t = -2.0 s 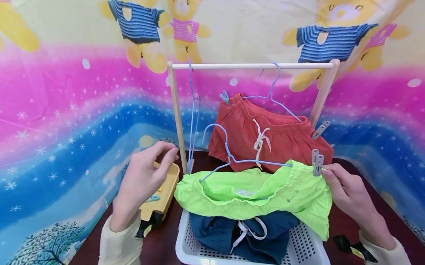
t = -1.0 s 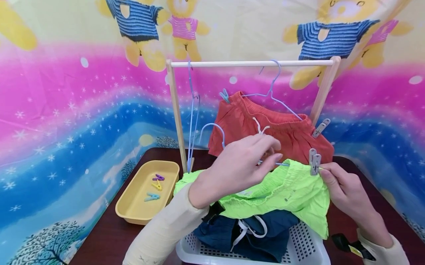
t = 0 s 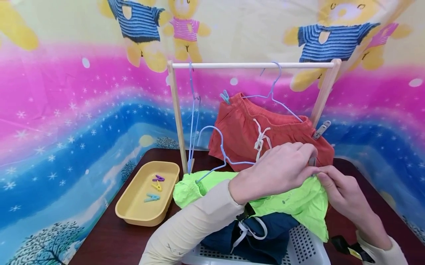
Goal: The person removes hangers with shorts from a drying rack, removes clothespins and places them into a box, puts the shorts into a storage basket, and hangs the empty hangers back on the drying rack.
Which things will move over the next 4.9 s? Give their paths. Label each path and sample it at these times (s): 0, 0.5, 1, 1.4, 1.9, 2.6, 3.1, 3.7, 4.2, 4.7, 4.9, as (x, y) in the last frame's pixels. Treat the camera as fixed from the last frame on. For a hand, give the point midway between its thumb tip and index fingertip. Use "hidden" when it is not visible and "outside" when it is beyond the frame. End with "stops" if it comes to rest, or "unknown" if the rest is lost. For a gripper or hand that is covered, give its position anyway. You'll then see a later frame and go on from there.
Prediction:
neon green shorts: (272, 202) (273, 201) (270, 198) (269, 201) (276, 204) (257, 192) stops
grey clothespin: (313, 161) (310, 168) (307, 154) (304, 164) (282, 185) (238, 199) (191, 179) (161, 161) (162, 158) (161, 162) (163, 166)
left hand: (318, 167) (315, 164) (313, 157) (308, 168) (283, 190) (229, 205) (181, 186) (156, 164) (158, 160) (161, 161) (165, 162)

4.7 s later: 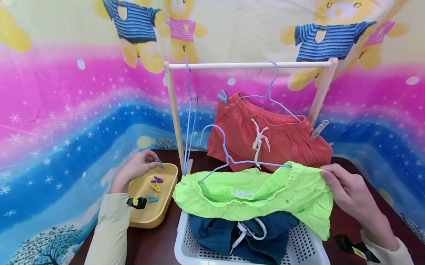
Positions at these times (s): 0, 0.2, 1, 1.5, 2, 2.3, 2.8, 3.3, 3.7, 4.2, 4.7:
blue wire hanger: (230, 162) (230, 162) (230, 162) (230, 162) (230, 162) (230, 162) (230, 162) (231, 163) (233, 162) (231, 172) (230, 177)
grey clothespin: (159, 163) (161, 168) (168, 178) (165, 184) stops
left hand: (160, 162) (164, 163) (172, 173) (170, 163) (172, 160) (179, 170) (196, 187) (203, 190) (213, 183) (218, 187) (216, 192)

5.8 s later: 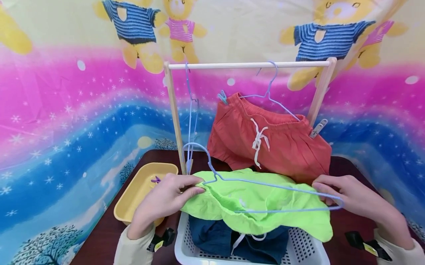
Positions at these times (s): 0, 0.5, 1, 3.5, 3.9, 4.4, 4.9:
neon green shorts: (252, 202) (252, 207) (251, 207) (240, 211) stops
blue wire hanger: (220, 180) (229, 184) (229, 181) hidden (274, 107) (263, 93) (247, 93)
left hand: (206, 193) (213, 193) (214, 191) (176, 131) (175, 124) (177, 122) (179, 122)
right hand: (321, 190) (328, 187) (314, 204) unknown

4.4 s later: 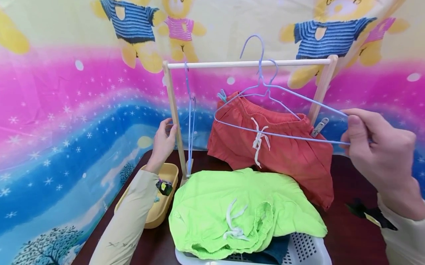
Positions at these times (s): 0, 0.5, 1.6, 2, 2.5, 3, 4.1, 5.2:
blue wire hanger: (263, 92) (248, 91) (235, 108) stops
left hand: (176, 122) (178, 121) (178, 123) (176, 130) (175, 148) (185, 173) (190, 195) (200, 186)
right hand: (348, 116) (311, 111) (258, 157) (259, 180) (286, 183) (295, 182) (297, 196) (286, 191)

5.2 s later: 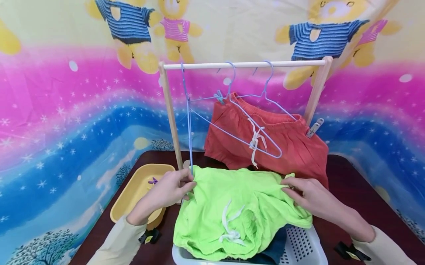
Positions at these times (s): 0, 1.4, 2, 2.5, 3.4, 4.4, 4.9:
neon green shorts: (238, 210) (242, 223) stops
left hand: (197, 187) (211, 241) (204, 227) (203, 202) (172, 141) (172, 119) (173, 120)
right hand: (283, 191) (294, 245) (292, 241) (293, 224) (318, 148) (318, 134) (310, 145)

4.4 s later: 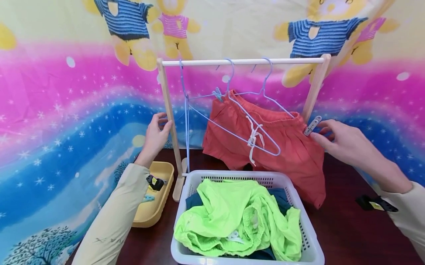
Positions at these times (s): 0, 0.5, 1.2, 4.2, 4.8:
red shorts: (262, 139) (260, 139) (272, 142) hidden hidden
light blue clothespin: (218, 94) (219, 94) (226, 92) hidden hidden
grey clothespin: (313, 125) (309, 128) (322, 118) hidden hidden
left hand: (171, 117) (172, 118) (173, 118) (172, 122) (165, 127)
right hand: (316, 132) (308, 143) (323, 135) unknown

